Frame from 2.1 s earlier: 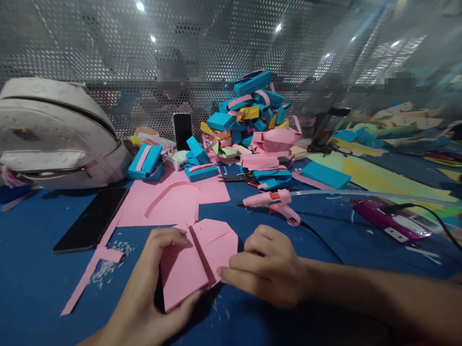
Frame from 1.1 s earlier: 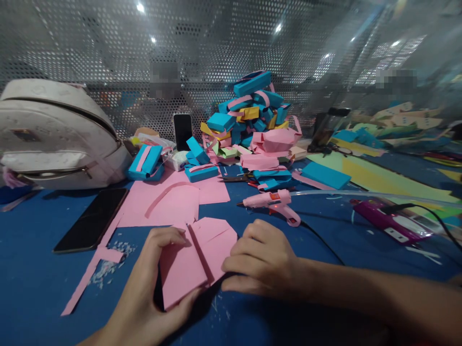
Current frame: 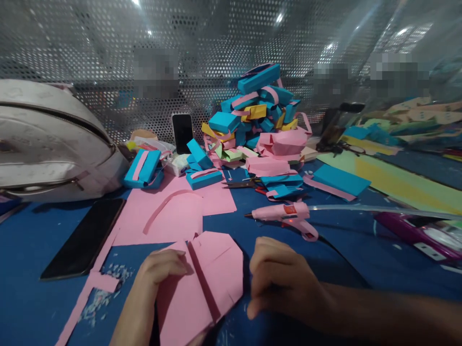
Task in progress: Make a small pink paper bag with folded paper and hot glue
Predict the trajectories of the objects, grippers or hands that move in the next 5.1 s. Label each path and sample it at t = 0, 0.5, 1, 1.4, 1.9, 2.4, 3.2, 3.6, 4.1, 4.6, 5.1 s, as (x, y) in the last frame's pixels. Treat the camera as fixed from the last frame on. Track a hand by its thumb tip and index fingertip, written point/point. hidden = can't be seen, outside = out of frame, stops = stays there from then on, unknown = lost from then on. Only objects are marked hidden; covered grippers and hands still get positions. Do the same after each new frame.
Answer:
pink paper bag: (200, 286) (199, 288) (198, 282) (197, 280) (199, 285) (205, 295) (205, 298) (206, 297) (202, 296) (193, 296) (204, 330)
left hand: (190, 309)/(188, 271) (193, 306)/(188, 268) (186, 303)/(185, 266) (187, 305)/(186, 267) (191, 303)/(184, 266) (202, 312)/(196, 276) (201, 313)/(197, 279) (201, 312)/(199, 278) (194, 313)/(189, 277) (201, 305)/(187, 255) (207, 324)/(202, 307)
right hand: (250, 321)/(256, 300) (246, 309)/(249, 290) (248, 284)/(248, 287) (259, 267)/(247, 277) (243, 297)/(241, 287) (236, 309)/(236, 304) (242, 294)/(240, 305) (243, 298)/(239, 307) (250, 297)/(245, 280) (256, 322)/(221, 289) outside/(246, 324)

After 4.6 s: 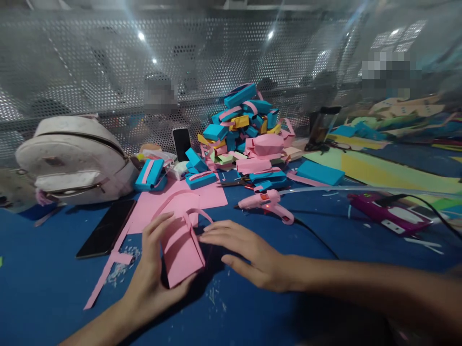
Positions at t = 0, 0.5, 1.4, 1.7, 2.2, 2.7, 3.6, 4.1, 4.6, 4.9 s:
pink paper bag: (183, 250) (186, 257) (198, 242) (194, 257) (189, 254) (187, 255) (192, 262) (193, 263) (190, 267) (191, 268)
left hand: (192, 262)/(178, 219) (192, 266)/(186, 249) (186, 244)/(174, 208) (184, 257)/(184, 224) (182, 265)/(188, 238) (186, 258)/(181, 239) (184, 257)/(185, 243) (187, 263)/(188, 248) (189, 264)/(185, 256) (189, 264)/(189, 258)
right hand: (223, 261)/(200, 241) (224, 264)/(208, 248) (211, 252)/(195, 215) (218, 248)/(200, 217) (214, 249)/(202, 235) (207, 255)/(205, 236) (209, 258)/(208, 233) (210, 261)/(207, 240) (198, 266)/(189, 255) (201, 259)/(202, 254)

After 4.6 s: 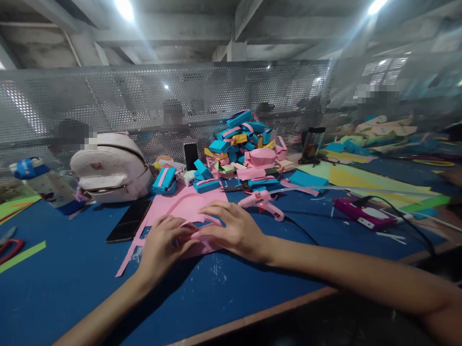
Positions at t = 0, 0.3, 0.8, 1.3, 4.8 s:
pink paper bag: (201, 239) (201, 242) (200, 242) (200, 237) (209, 209)
left hand: (199, 239)/(196, 235) (199, 240)/(199, 236) (200, 236)/(202, 239) (192, 235)/(197, 234) (167, 179)/(165, 181)
right hand: (207, 236)/(201, 229) (209, 235)/(210, 232) (206, 234)/(206, 234) (210, 231)/(211, 230) (216, 317)/(192, 306)

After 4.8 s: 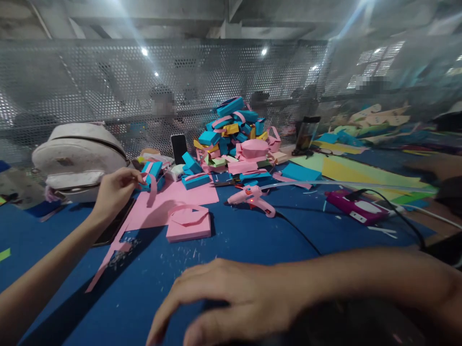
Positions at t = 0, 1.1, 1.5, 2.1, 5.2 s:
curved pink paper strip: (152, 185) (207, 262) (208, 253) stops
left hand: (145, 177)/(144, 179) (194, 262)/(196, 271) (192, 253)/(195, 263) (183, 271)/(198, 269) (192, 261)/(203, 257)
right hand: outside/(159, 341) (224, 257)/(223, 263) (230, 246)/(226, 253) (229, 252)/(225, 260) (216, 249)/(218, 251)

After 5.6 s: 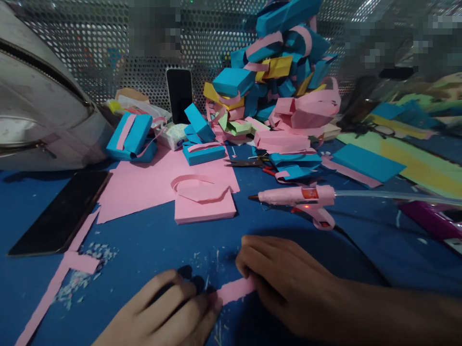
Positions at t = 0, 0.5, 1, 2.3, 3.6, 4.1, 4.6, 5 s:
curved pink paper strip: (235, 290) (220, 297) (225, 297) (207, 274) (208, 268) (205, 264) (202, 252) (203, 254)
pink hot glue gun: (304, 198) (304, 198) (304, 198) (328, 215) (294, 257) (297, 259) (294, 256) (296, 243)
right hand: (262, 276)/(244, 278) (239, 303)/(232, 295) (239, 303)/(227, 291) (323, 240)/(313, 239) (292, 281)/(314, 296) (296, 284)/(322, 303) (293, 283)/(318, 300) (291, 270)/(317, 291)

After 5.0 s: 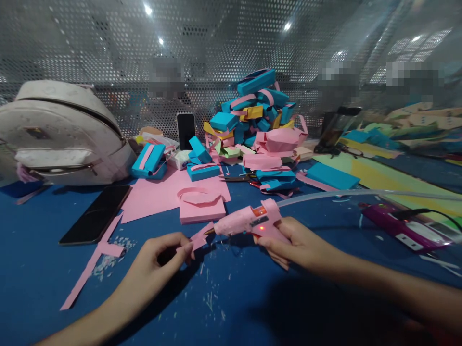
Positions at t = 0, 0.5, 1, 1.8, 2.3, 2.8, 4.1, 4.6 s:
curved pink paper strip: (201, 236) (200, 237) (199, 237) (198, 235) (197, 231) (197, 233) (211, 257) (200, 250)
pink hot glue gun: (255, 219) (252, 222) (252, 223) (253, 228) (258, 210) (275, 201) (282, 205) (282, 205)
left hand: (194, 241)/(188, 263) (191, 244)/(188, 265) (189, 243)/(186, 265) (189, 240)/(186, 262) (187, 238)/(185, 262) (187, 238)/(185, 262) (190, 265)/(185, 285) (186, 251)/(177, 275)
right hand: (254, 238)/(276, 258) (252, 241)/(276, 262) (254, 242)/(279, 263) (256, 248)/(276, 262) (259, 223)/(272, 241) (278, 210)/(280, 219) (221, 257)/(213, 256) (225, 250)/(210, 243)

